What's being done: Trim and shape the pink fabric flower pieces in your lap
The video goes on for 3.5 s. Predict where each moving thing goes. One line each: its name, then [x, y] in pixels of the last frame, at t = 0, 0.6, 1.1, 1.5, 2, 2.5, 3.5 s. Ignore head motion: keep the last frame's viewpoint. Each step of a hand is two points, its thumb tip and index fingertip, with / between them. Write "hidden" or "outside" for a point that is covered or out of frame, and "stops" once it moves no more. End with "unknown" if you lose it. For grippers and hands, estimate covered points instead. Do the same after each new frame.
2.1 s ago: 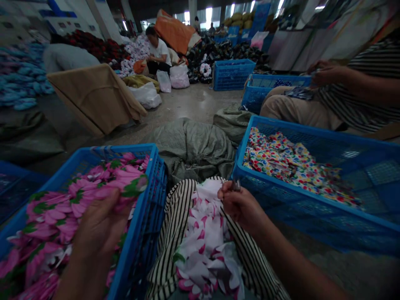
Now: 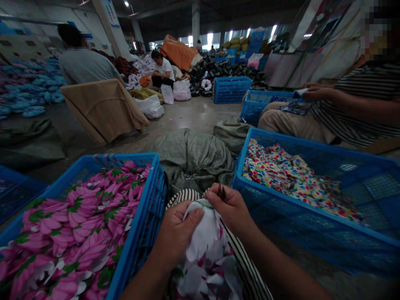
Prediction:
small dark thread snips: [221, 193] [210, 208] [208, 207] [217, 201] [218, 207] stops
left hand: [205, 209]/[204, 217] [205, 211]/[203, 217] [206, 213]/[203, 220] [206, 212]/[205, 217] [205, 209]/[205, 209] [206, 209]/[208, 207] [205, 209]/[208, 207]
right hand: [209, 193]/[212, 202] [208, 217]/[202, 209] [207, 216]/[202, 210] [226, 199]/[215, 198] [219, 214]/[209, 206] stops

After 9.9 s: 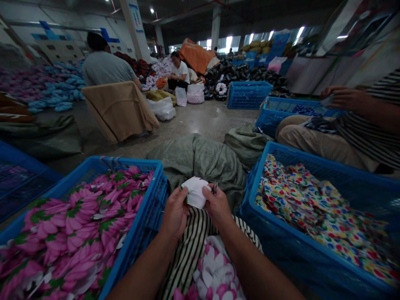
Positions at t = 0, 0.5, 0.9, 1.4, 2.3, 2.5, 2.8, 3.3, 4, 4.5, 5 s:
small dark thread snips: [215, 187] [216, 186] [212, 196] [206, 211] [204, 203] [196, 201] [193, 205] [200, 189] hidden hidden [211, 191]
pink and white fabric flower piece: [196, 192] [195, 193] [194, 194] [191, 203] [187, 209] [186, 211] [186, 213] [191, 208] [197, 202] stops
left hand: [190, 187]/[191, 185] [184, 186]/[185, 190] [193, 193]/[195, 201] [186, 190]/[184, 199] [184, 192]/[181, 201] [184, 194]/[181, 203] [187, 196]/[185, 205] [186, 196]/[184, 204] [187, 188]/[182, 195] [187, 189]/[182, 197] [186, 190]/[184, 189]
right hand: [203, 187]/[206, 189] [207, 185]/[209, 191] [196, 199]/[196, 193] [195, 205]/[194, 209] [196, 203]/[197, 203] [194, 205]/[190, 204] [191, 208]/[187, 206] [207, 188]/[200, 193] [204, 193]/[206, 203] [206, 189]/[207, 204] [200, 195]/[202, 203]

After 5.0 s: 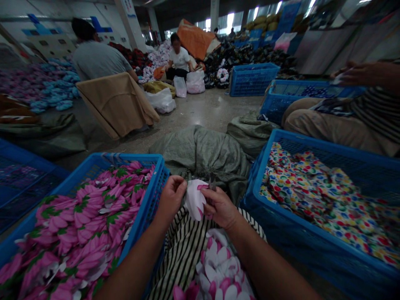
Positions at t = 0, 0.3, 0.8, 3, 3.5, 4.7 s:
small dark thread snips: [211, 185] [210, 183] [206, 186] [206, 187] [209, 190] [205, 192]
pink and white fabric flower piece: [196, 198] [197, 192] [194, 192] [123, 180] hidden hidden
pink and white fabric flower piece: hidden hidden hidden outside outside [185, 206]
left hand: [186, 184]/[184, 183] [202, 202]/[197, 192] [197, 195]/[194, 195] [123, 171]/[121, 171] outside [176, 198]/[178, 197]
right hand: [200, 189]/[202, 197] [201, 185]/[204, 192] [196, 190]/[199, 195] [199, 187]/[203, 194] [206, 182]/[208, 188] [192, 200]/[192, 194]

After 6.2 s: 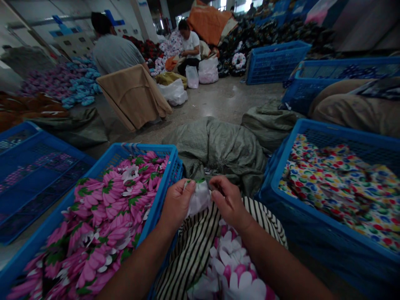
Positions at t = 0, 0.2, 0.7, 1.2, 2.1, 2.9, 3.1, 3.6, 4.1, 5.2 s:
small dark thread snips: [214, 187] [208, 187] [206, 191] [203, 192] [214, 181] [213, 188] [207, 193] [201, 192] [207, 191] [203, 193]
pink and white fabric flower piece: [199, 197] [197, 203] [197, 211] [193, 208] [195, 214] [193, 219] [191, 216] [193, 218] [194, 207] [193, 212]
left hand: [195, 182]/[195, 190] [199, 183]/[198, 192] [201, 191]/[199, 198] [194, 184]/[199, 188] [197, 189]/[192, 206] [198, 188]/[196, 201] [193, 185]/[195, 196] [195, 188]/[195, 202] [198, 187]/[196, 190] [199, 190]/[197, 197]
right hand: [211, 190]/[209, 187] [207, 193]/[204, 189] [207, 196]/[200, 193] [204, 197]/[199, 199] [210, 188]/[209, 184] [209, 190]/[209, 194] [207, 196]/[202, 197] [207, 191]/[203, 196] [206, 195]/[202, 193] [205, 196]/[202, 196]

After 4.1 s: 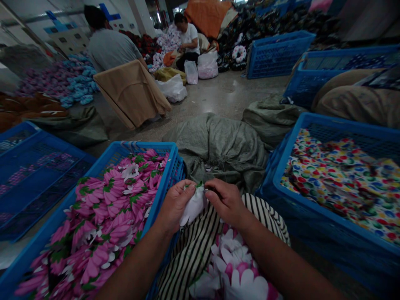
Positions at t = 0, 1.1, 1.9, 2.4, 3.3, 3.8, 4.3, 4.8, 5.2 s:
small dark thread snips: [207, 188] [203, 191] [211, 187] [211, 189] [212, 192] [217, 188] [210, 187] [206, 188] [213, 184]
pink and white fabric flower piece: [194, 205] [193, 210] [200, 203] [203, 196] [201, 199] [206, 207] [201, 208] [197, 211] [199, 205]
left hand: [198, 185]/[196, 187] [199, 188]/[197, 195] [200, 190]/[199, 189] [205, 187]/[208, 185] [201, 188]/[202, 191] [204, 194]/[207, 194] [199, 190]/[197, 190] [200, 193]/[199, 195] [201, 190]/[200, 196]
right hand: [207, 192]/[203, 191] [205, 194]/[203, 194] [204, 195]/[207, 191] [209, 182]/[207, 183] [203, 194]/[202, 190] [210, 186]/[211, 193] [209, 193]/[205, 190] [204, 195]/[199, 186] [210, 191]/[206, 182]

